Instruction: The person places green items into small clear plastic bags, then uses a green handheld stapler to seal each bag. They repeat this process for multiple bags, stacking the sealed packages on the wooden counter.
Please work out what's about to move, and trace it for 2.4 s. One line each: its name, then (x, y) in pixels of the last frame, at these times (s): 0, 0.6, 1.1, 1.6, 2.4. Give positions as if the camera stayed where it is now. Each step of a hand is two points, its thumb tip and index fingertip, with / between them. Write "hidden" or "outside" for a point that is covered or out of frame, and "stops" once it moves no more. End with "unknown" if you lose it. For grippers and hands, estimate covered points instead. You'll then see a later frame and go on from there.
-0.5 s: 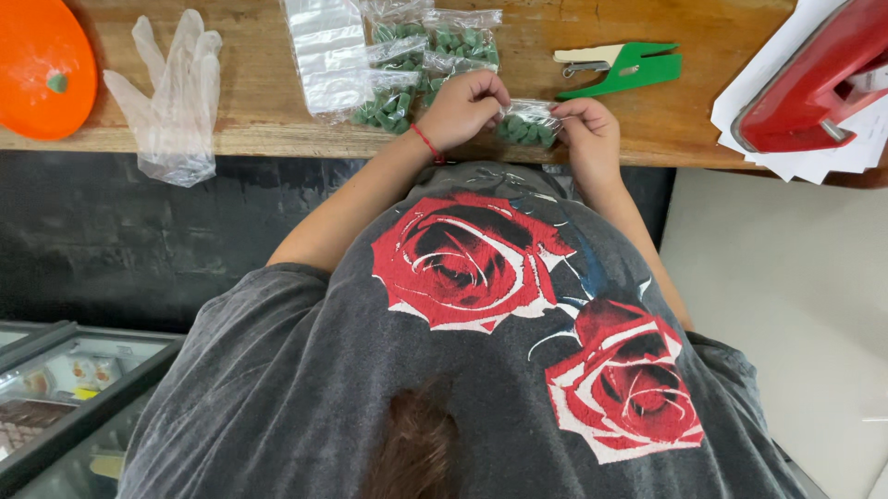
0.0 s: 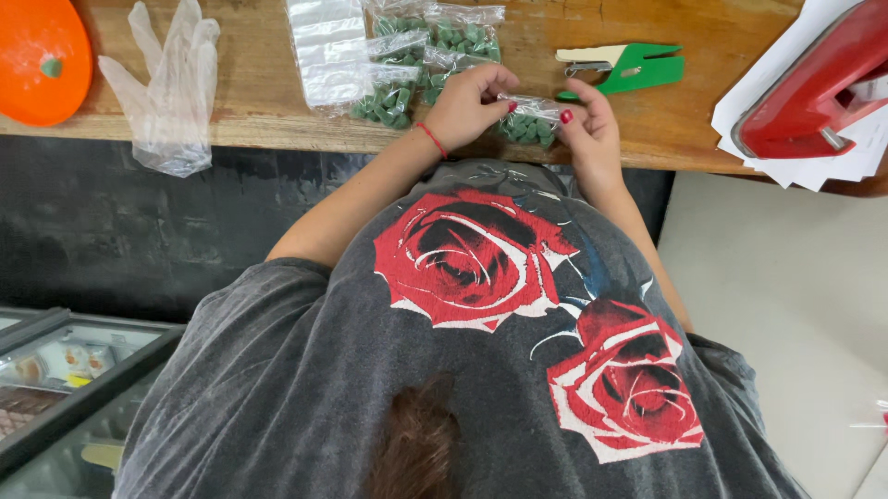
green handheld stapler: (626, 67) (626, 67) (692, 62) (585, 94) (593, 91)
left hand: (511, 104)/(515, 88) (506, 105)/(509, 101) (508, 107)/(513, 104) (526, 115)/(531, 114) (531, 117)/(536, 115)
right hand: (562, 113)/(568, 83) (575, 100)/(630, 36) (729, 52)/(765, 13) (611, 84)/(622, 39) (637, 58)/(610, 58)

